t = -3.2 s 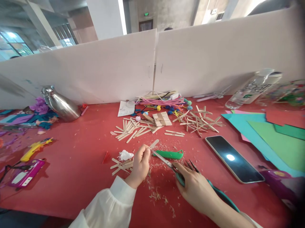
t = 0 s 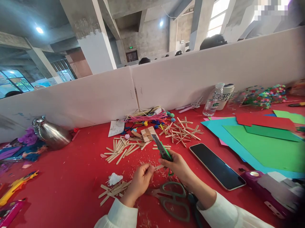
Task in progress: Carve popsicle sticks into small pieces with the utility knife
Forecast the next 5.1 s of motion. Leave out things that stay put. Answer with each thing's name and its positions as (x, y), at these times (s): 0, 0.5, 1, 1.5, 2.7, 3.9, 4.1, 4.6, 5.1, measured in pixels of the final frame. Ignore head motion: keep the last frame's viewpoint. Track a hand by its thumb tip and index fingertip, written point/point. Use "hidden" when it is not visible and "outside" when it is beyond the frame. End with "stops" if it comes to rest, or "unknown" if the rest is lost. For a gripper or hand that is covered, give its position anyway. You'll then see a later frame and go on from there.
green and black utility knife: (163, 151) (161, 153) (154, 168) (154, 169) (155, 168) (160, 158) (159, 158) (161, 155) (162, 154)
wooden popsicle stick: (158, 168) (149, 163) (137, 162) (140, 163) (139, 160) (142, 157) (145, 163) (153, 169) (147, 155)
left hand: (155, 165)/(152, 176) (142, 156)/(141, 165) (133, 154)/(133, 163) (135, 155)/(137, 161) (134, 154)/(135, 162) (143, 159)/(144, 166) (145, 159)/(148, 166) (156, 170)/(156, 167) (147, 161)/(149, 165)
right hand: (157, 157)/(156, 154) (156, 160)/(157, 159) (158, 172)/(151, 164) (159, 174)/(152, 167) (160, 172)/(153, 164) (158, 163)/(160, 167) (157, 164)/(161, 168) (157, 162)/(161, 164) (160, 159)/(158, 153)

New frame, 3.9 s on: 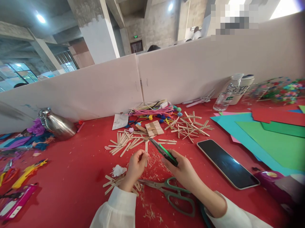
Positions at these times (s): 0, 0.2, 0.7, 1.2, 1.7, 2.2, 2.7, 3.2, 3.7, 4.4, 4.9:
green and black utility knife: (165, 153) (165, 152) (166, 149) (167, 149) (158, 158) (162, 150) (158, 156) (159, 154) (163, 150) (163, 151) (163, 152)
wooden popsicle stick: (146, 151) (150, 156) (158, 163) (152, 149) (145, 145) stops
left hand: (148, 153)/(148, 159) (150, 153)/(153, 160) (161, 165)/(160, 161) (152, 155)/(154, 159) (144, 152)/(145, 157) (142, 152)/(141, 161) (144, 152)/(142, 162) (144, 153)/(145, 161) (144, 152)/(147, 157) (144, 151)/(144, 161) (144, 151)/(144, 161)
right hand: (163, 158)/(166, 162) (162, 158)/(166, 163) (162, 156)/(166, 159) (166, 153)/(163, 147) (165, 160)/(156, 154) (169, 155)/(160, 149) (167, 157)/(157, 152) (167, 158)/(157, 151) (167, 153)/(161, 147) (165, 154)/(161, 153) (165, 155)/(161, 151)

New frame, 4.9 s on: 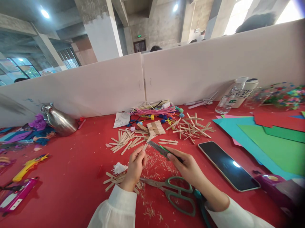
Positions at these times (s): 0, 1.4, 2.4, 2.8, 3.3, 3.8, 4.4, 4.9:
green and black utility knife: (164, 151) (165, 150) (173, 143) (172, 147) (163, 157) (161, 160) (159, 155) (162, 159)
wooden popsicle stick: (146, 145) (147, 145) (163, 157) (159, 154) (144, 144) (144, 144) (146, 146) (149, 149)
left hand: (145, 150)/(145, 159) (146, 150)/(149, 156) (159, 161)/(163, 155) (158, 158)/(157, 162) (146, 150)/(146, 152) (146, 150)/(145, 153) (147, 152)/(146, 155) (146, 156)/(145, 159)
right hand: (167, 154)/(162, 150) (169, 153)/(164, 149) (169, 149)/(170, 148) (169, 151)/(168, 146) (166, 162)/(158, 151) (164, 165)/(157, 153) (168, 163)/(159, 153) (174, 165)/(160, 156)

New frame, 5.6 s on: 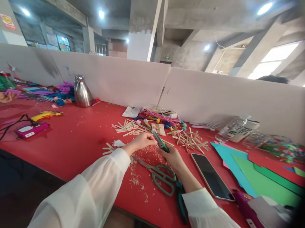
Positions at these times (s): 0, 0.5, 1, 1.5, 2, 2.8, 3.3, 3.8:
green and black utility knife: (161, 143) (164, 145) (159, 155) (159, 155) (159, 155) (159, 155) (160, 155) (158, 157)
wooden popsicle stick: (157, 142) (143, 141) (144, 145) (146, 146) (147, 148) stops
left hand: (158, 142)/(154, 144) (146, 132)/(144, 138) (148, 135)/(146, 142) (149, 135)/(148, 142) stops
right hand: (156, 147)/(157, 144) (161, 149)/(161, 144) (160, 159)/(157, 150) (159, 159)/(157, 150) (160, 159)/(157, 151) (159, 158)/(156, 151) (159, 160)/(157, 151) (161, 162)/(156, 152)

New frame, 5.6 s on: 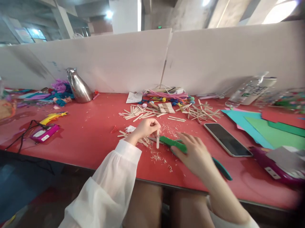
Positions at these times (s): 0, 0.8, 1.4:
green and black utility knife: (172, 143) (186, 169) (186, 168)
wooden popsicle stick: (158, 138) (163, 148) (166, 148)
left hand: (160, 127)/(159, 130) (167, 135)/(164, 138) (169, 136)/(166, 139)
right hand: (172, 143)/(173, 135) (187, 177)/(183, 161) (190, 179)/(185, 160)

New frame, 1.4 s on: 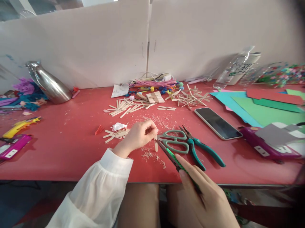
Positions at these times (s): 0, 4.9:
green and black utility knife: (178, 164) (161, 137)
wooden popsicle stick: (156, 144) (150, 121)
left hand: (158, 130)/(155, 134) (143, 126)/(141, 131)
right hand: (184, 176)/(177, 155) (165, 142)/(158, 130)

